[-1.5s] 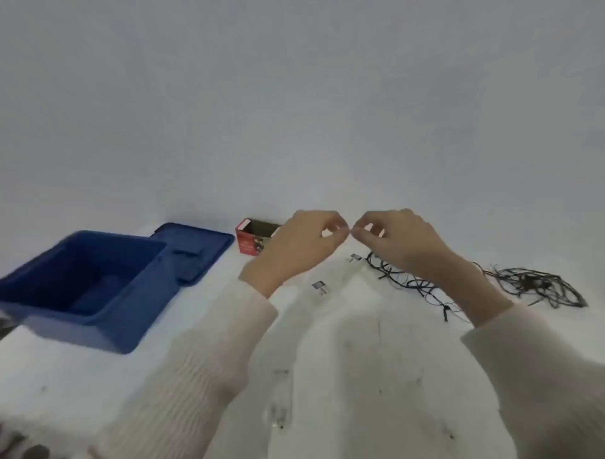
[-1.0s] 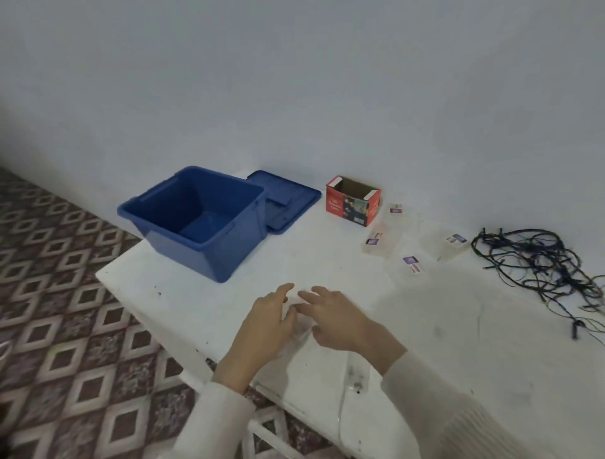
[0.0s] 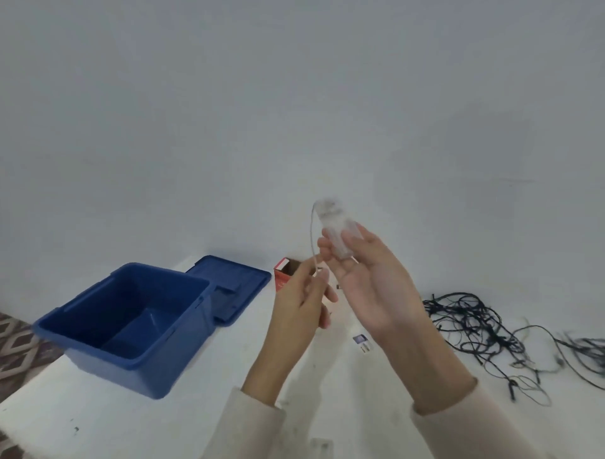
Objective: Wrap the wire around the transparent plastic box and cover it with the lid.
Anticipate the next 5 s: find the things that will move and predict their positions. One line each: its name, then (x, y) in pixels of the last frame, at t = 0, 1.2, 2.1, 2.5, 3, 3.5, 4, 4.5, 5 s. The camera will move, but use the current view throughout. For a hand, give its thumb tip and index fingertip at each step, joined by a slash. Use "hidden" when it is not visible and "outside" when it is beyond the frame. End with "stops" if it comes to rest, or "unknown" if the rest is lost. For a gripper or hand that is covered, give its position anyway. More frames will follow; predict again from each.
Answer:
clear battery box with thin wire: (337, 226) (466, 111) (497, 203) (531, 152) (514, 179) (484, 209) (498, 165) (496, 188) (476, 223)
left hand: (327, 267)/(341, 259) (434, 180)/(454, 182) (472, 173)/(496, 178) (501, 215)/(520, 212) (537, 187)/(510, 201) (464, 190)/(478, 192) (472, 226)/(480, 215) (507, 202)/(493, 208) (463, 192)/(472, 194)
right hand: (340, 233)/(340, 222) (469, 124)/(487, 100) (514, 227)/(521, 195) (545, 169)/(562, 146) (509, 194)/(516, 173) (505, 231)/(507, 196) (508, 176)/(529, 158) (494, 202)/(505, 184) (495, 238)/(499, 205)

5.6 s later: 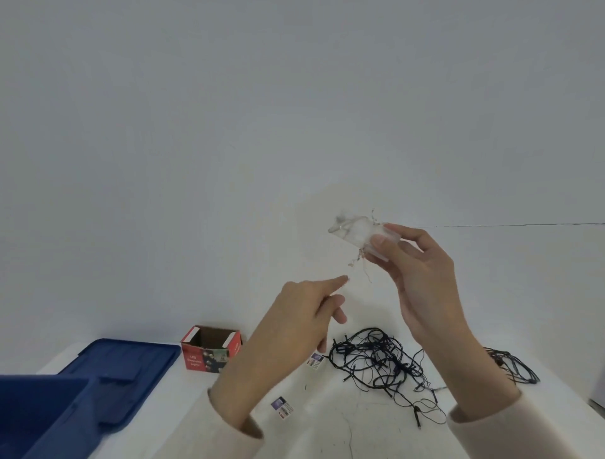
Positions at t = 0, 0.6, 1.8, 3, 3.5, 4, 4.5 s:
clear battery box with thin wire: (364, 234) (351, 267) (318, 274) (317, 338) (323, 307) (326, 299) (334, 303)
left hand: (338, 290)/(355, 272) (346, 257)/(351, 262) (314, 282)/(332, 279) (316, 296)/(321, 301) (310, 317)/(320, 313) (327, 315)/(331, 316) (332, 316)/(332, 326)
right hand: (375, 239)/(384, 229) (348, 266)/(354, 249) (345, 274)/(329, 265) (336, 326)/(322, 326) (337, 311)/(334, 305) (342, 302)/(339, 288) (342, 305)/(342, 292)

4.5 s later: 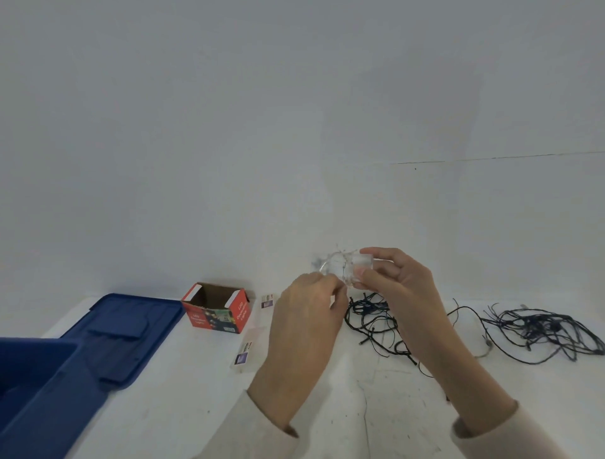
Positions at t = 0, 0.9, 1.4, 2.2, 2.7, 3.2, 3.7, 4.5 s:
clear battery box with thin wire: (345, 267) (319, 305) (294, 314) (295, 315) (282, 300) (302, 302) (305, 323) (307, 339)
clear plastic package with purple label: (250, 350) hidden hidden (237, 338) (260, 323) (278, 321) (283, 328) (302, 344)
left hand: (342, 283)/(342, 295) (339, 324)/(335, 294) (310, 323)/(307, 294) (255, 336)/(241, 327) (289, 319)/(256, 286) (262, 294)/(260, 281) (276, 303)/(272, 291) (296, 310)/(321, 316)
right hand: (355, 269)/(357, 252) (326, 308)/(329, 287) (301, 312)/(289, 305) (299, 311)/(292, 314) (294, 295)/(283, 302) (303, 302)/(305, 287) (306, 304)/(301, 305) (311, 342)/(312, 333)

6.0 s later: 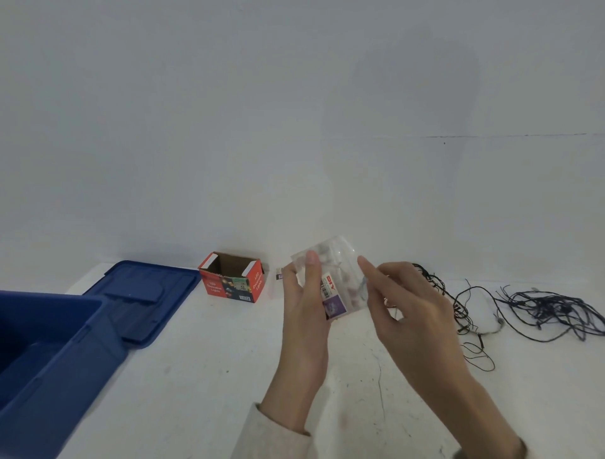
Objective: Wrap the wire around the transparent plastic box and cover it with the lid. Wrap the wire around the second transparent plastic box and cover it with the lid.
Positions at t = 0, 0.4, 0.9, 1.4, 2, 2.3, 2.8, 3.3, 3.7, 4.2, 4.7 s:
clear battery box with thin wire: (336, 277) (330, 278) (340, 271) (349, 286) (287, 316) (232, 332) (230, 336) (223, 340) stops
clear battery box with thin wire: hidden hidden hidden hidden outside outside outside outside (259, 449) (327, 245) (334, 205)
clear plastic package with purple label: (332, 278) (326, 280) (340, 271) (352, 285) (289, 315) (233, 331) (229, 335) (224, 342) stops
left hand: (313, 250)/(320, 241) (310, 251)/(318, 247) (330, 257)/(341, 251) (353, 312)/(343, 255) (293, 335)/(282, 289) (238, 344)/(220, 308) (238, 343)/(218, 313) (228, 382)/(231, 368) (243, 367)/(270, 393) (253, 247)/(269, 232) (327, 213)/(328, 214)
right hand: (374, 284)/(361, 257) (361, 289)/(344, 266) (332, 312)/(354, 228) (364, 308)/(355, 229) (295, 333)/(274, 273) (260, 356)/(245, 312) (249, 382)/(228, 357) outside (274, 457)/(252, 434) (342, 251)/(327, 242) (339, 209)/(321, 194)

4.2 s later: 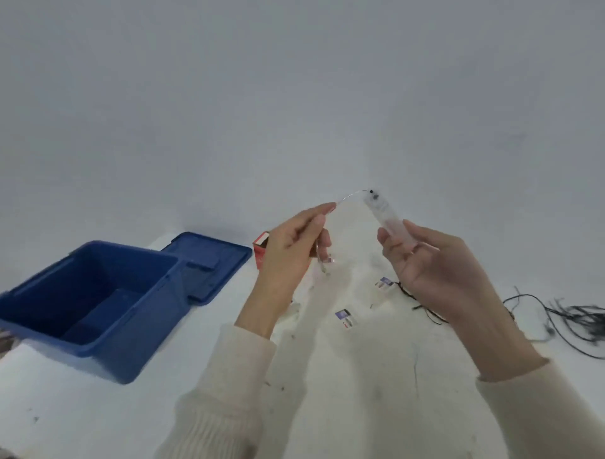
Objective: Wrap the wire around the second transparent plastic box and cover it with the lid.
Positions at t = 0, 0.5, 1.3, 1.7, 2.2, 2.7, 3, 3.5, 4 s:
clear battery box with thin wire: (389, 220) (402, 183) (426, 155) (449, 152) (472, 152) (488, 152) (461, 169) (418, 262) (409, 271)
left hand: (321, 216)/(336, 205) (396, 188)/(394, 192) (406, 217)/(411, 188) (392, 225)/(414, 226) (400, 236)/(398, 220) (388, 241)/(391, 212) (393, 239)/(386, 203) (371, 209)/(379, 214) (394, 227)/(395, 208)
right hand: (405, 224)/(388, 220) (405, 187)/(391, 173) (437, 168)/(442, 152) (455, 162)/(470, 145) (472, 162)/(495, 149) (486, 160)/(511, 150) (462, 178)/(465, 167) (431, 260)/(406, 249) (417, 269)/(391, 256)

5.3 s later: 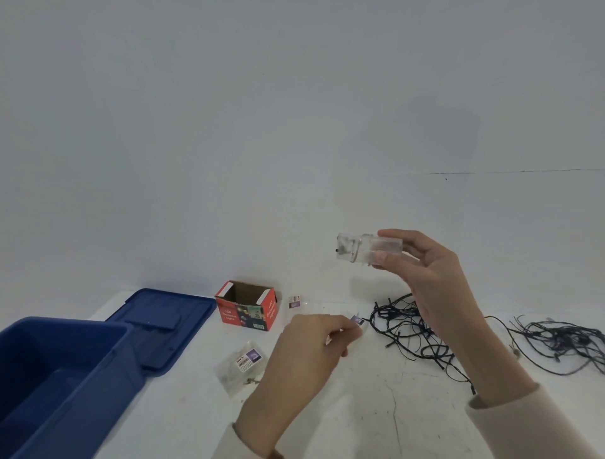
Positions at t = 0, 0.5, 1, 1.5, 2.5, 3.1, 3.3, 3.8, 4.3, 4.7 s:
clear battery box with thin wire: (369, 249) (347, 291) (343, 273) (354, 257) (331, 331) (307, 312) (300, 313) (299, 322) (326, 317) (352, 322)
left hand: (361, 324)/(367, 328) (344, 260)/(347, 269) (336, 295)/(348, 301) (343, 321)/(356, 297) (334, 297)/(337, 303) (301, 321)/(307, 308) (301, 327)/(304, 310) (299, 335)/(300, 322) (304, 326)/(303, 321) (339, 389)/(325, 340)
right hand: (374, 256)/(376, 235) (352, 299)/(345, 261) (362, 282)/(352, 264) (366, 262)/(365, 254) (347, 338)/(341, 308) (320, 319)/(316, 300) (314, 319)/(313, 300) (301, 335)/(312, 314) (322, 321)/(323, 320) (348, 326)/(349, 322)

